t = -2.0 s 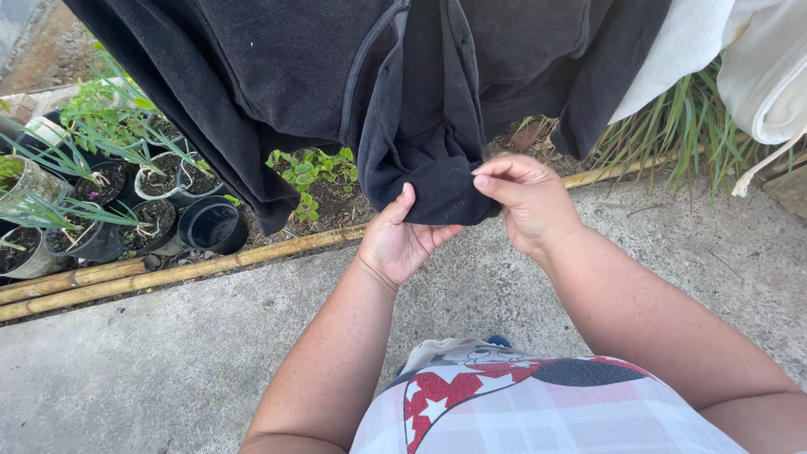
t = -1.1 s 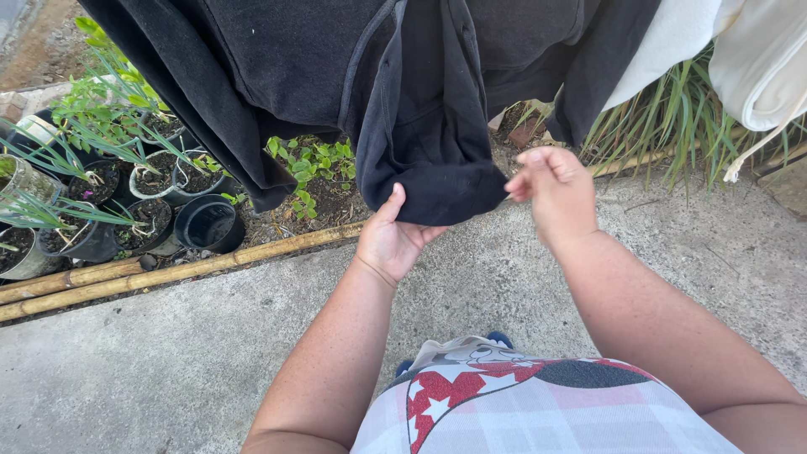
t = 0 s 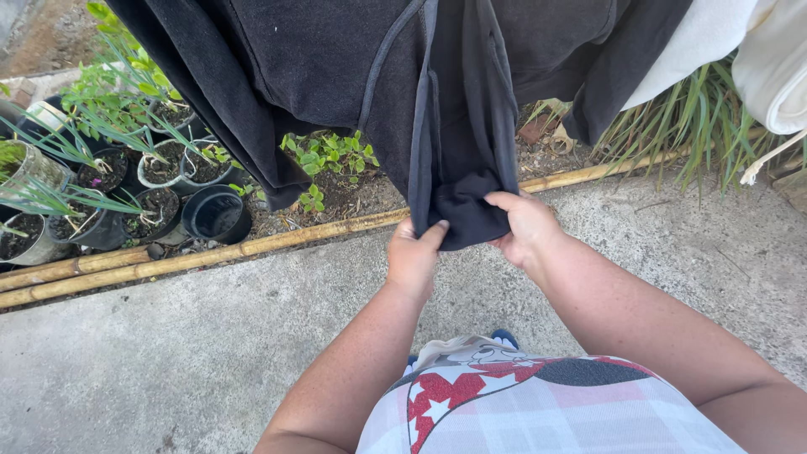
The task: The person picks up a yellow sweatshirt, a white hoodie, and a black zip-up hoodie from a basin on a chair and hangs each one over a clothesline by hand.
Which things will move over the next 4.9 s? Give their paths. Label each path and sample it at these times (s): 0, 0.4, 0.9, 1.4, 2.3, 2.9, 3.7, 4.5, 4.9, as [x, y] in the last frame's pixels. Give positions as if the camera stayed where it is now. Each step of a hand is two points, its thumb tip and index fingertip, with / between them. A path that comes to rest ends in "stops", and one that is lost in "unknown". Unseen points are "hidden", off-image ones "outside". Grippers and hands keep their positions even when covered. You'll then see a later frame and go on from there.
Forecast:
black zip-up hoodie: [431, 73] [425, 60] [423, 50] [427, 43] [428, 44] [431, 33] [378, 12] [381, 8] [389, 14]
left hand: [440, 222]/[436, 215] [432, 191]/[428, 190] [382, 167]/[392, 176] [429, 182]/[425, 177] [456, 205]/[428, 195] [418, 190]/[415, 193] [424, 73]/[390, 56] [377, 157]/[384, 157] [355, 184]/[361, 181]
right hand: [490, 197]/[489, 189] [490, 191]/[518, 151] [484, 178]/[489, 164] [511, 106]/[474, 115] [489, 179]/[454, 157] [519, 247]/[496, 233] [528, 222]/[507, 200] outside [581, 11]/[581, 16]

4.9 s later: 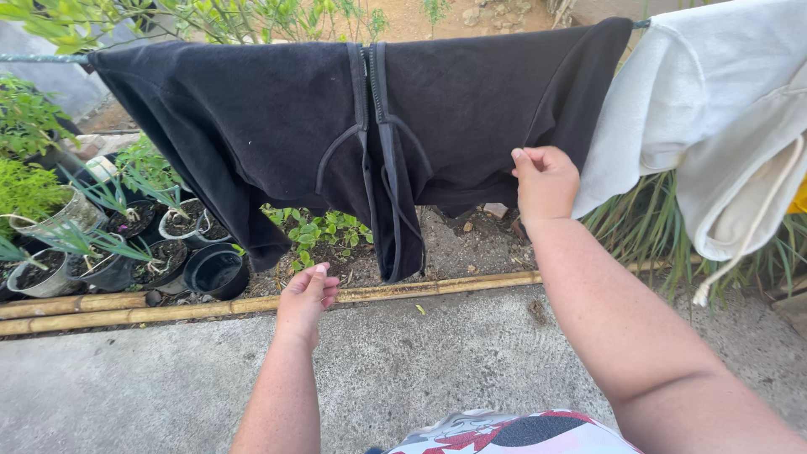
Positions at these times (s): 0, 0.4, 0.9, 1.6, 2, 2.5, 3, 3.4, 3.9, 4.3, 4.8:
black zip-up hoodie: [368, 136] [364, 123] [368, 132] [389, 126] [381, 132] [366, 133] [376, 135] [378, 133] [362, 135] [370, 138] [353, 136]
left hand: [320, 269]/[329, 266] [324, 276]/[331, 270] [319, 284]/[326, 279] [324, 280]/[331, 277] [280, 285]/[289, 281] [264, 287]/[273, 284] [270, 291]/[278, 291] [256, 299]/[265, 300] [270, 293]/[277, 294] [268, 296]/[275, 297] [265, 307]/[273, 307]
right hand: [519, 152]/[520, 155] [521, 200]/[518, 192] [510, 180]/[512, 182] [416, 145]/[420, 138] [345, 87]/[352, 77] [360, 98]/[363, 106] [358, 77]/[363, 70] [364, 68]/[362, 74] [343, 106]/[349, 112] [352, 75]/[354, 73] [336, 106]/[335, 111]

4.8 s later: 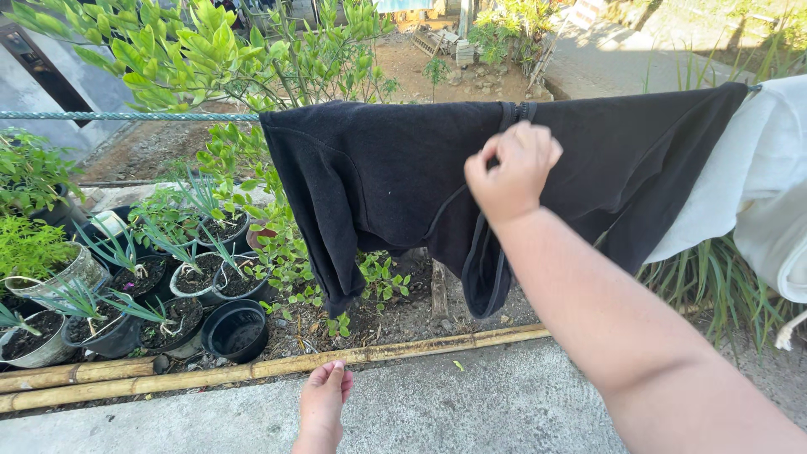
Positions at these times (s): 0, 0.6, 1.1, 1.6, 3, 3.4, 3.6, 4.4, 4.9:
black zip-up hoodie: [489, 187] [497, 189] [494, 187] [484, 187] [492, 189] [501, 185] [479, 191] [473, 196] [469, 205]
left hand: [340, 364]/[345, 364] [402, 220]/[374, 208] [377, 192]/[373, 189] [347, 232]/[352, 231] [374, 253]/[377, 245] [366, 235]/[376, 224] [342, 256]/[347, 256] [387, 324]/[359, 296] [371, 317]/[364, 309]
right hand: [479, 158]/[484, 163] [419, 247]/[440, 255] [446, 253]/[465, 263] [444, 294]/[465, 303] [496, 301]/[491, 300] [494, 309]/[488, 306] [501, 300]/[495, 295] [438, 330]/[433, 308] [387, 300]/[384, 305]

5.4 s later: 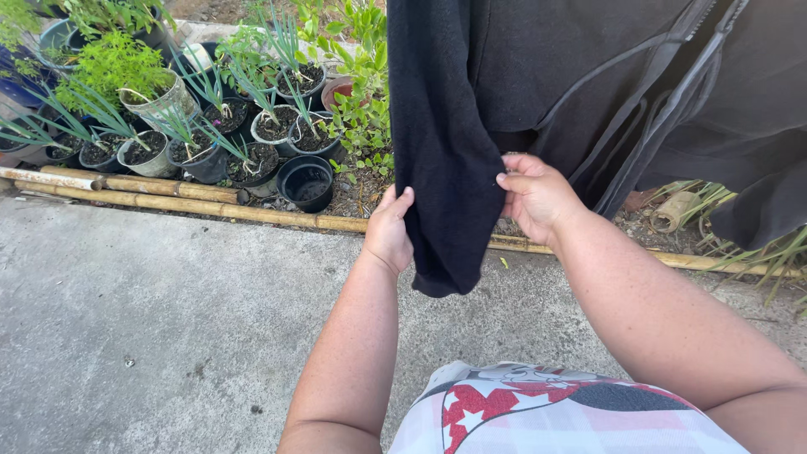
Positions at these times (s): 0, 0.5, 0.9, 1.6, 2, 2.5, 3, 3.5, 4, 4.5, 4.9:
black zip-up hoodie: [605, 91] [617, 89] [618, 90] [627, 91] [627, 84] [632, 49] [632, 49] [626, 76] [674, 57] [705, 47] [701, 47]
left hand: [410, 188]/[418, 173] [471, 206]/[467, 185] [463, 199]/[461, 198] [470, 191]/[472, 186] [324, 194]/[326, 197] [389, 170]/[390, 178] [483, 176]/[482, 185] [571, 193]/[568, 200] [740, 135]/[722, 125] [760, 130]/[751, 140] [727, 130]/[724, 136]
right hand: [503, 171]/[493, 161] [492, 186]/[481, 181] [488, 192]/[479, 188] [479, 198]/[475, 195] [480, 199]/[474, 198] [507, 193]/[510, 188] [602, 181]/[599, 167] outside outside outside outside

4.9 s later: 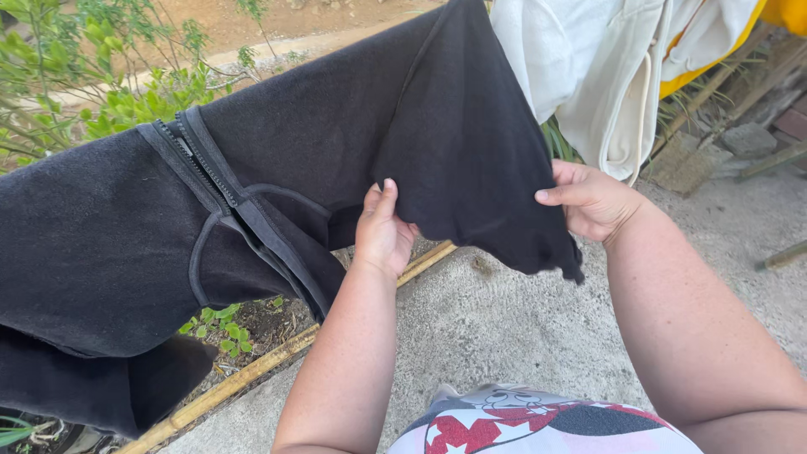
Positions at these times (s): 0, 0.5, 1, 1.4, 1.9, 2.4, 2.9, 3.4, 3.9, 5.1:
black zip-up hoodie: [258, 208] [244, 225] [265, 222] [302, 214] [318, 219] [323, 212] [319, 217] [327, 214] [312, 211] [339, 199]
left hand: [391, 179]/[400, 174] [476, 266]/[476, 236] [493, 229]/[479, 201] [455, 211]/[457, 213] [498, 225]/[492, 209] [460, 214]/[458, 215] [472, 229]/[466, 220] [509, 208]/[505, 204] [388, 252]/[400, 274] [502, 249]/[506, 230]
right hand: [539, 200]/[513, 171] [503, 233]/[478, 212] [509, 225]/[492, 207] [528, 209]/[503, 192] [526, 205]/[498, 191] [527, 206]/[499, 192] [525, 205]/[498, 194] [523, 208]/[500, 191] [520, 199]/[494, 192] [538, 245]/[533, 226]

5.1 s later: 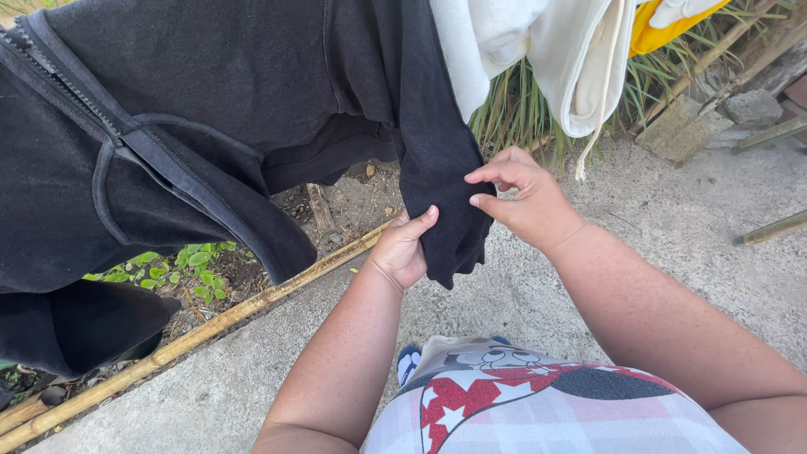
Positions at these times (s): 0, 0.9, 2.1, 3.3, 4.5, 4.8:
left hand: [436, 208]/[448, 188] [416, 197]/[443, 192] [428, 219]/[438, 198] [409, 203]/[426, 182] [425, 220]/[432, 203] [432, 221]/[424, 208]
right hand: [476, 206]/[470, 185] [495, 194]/[495, 175] [467, 194]/[458, 163] [495, 192]/[494, 174] [492, 170]/[466, 170] [462, 206]/[451, 194]

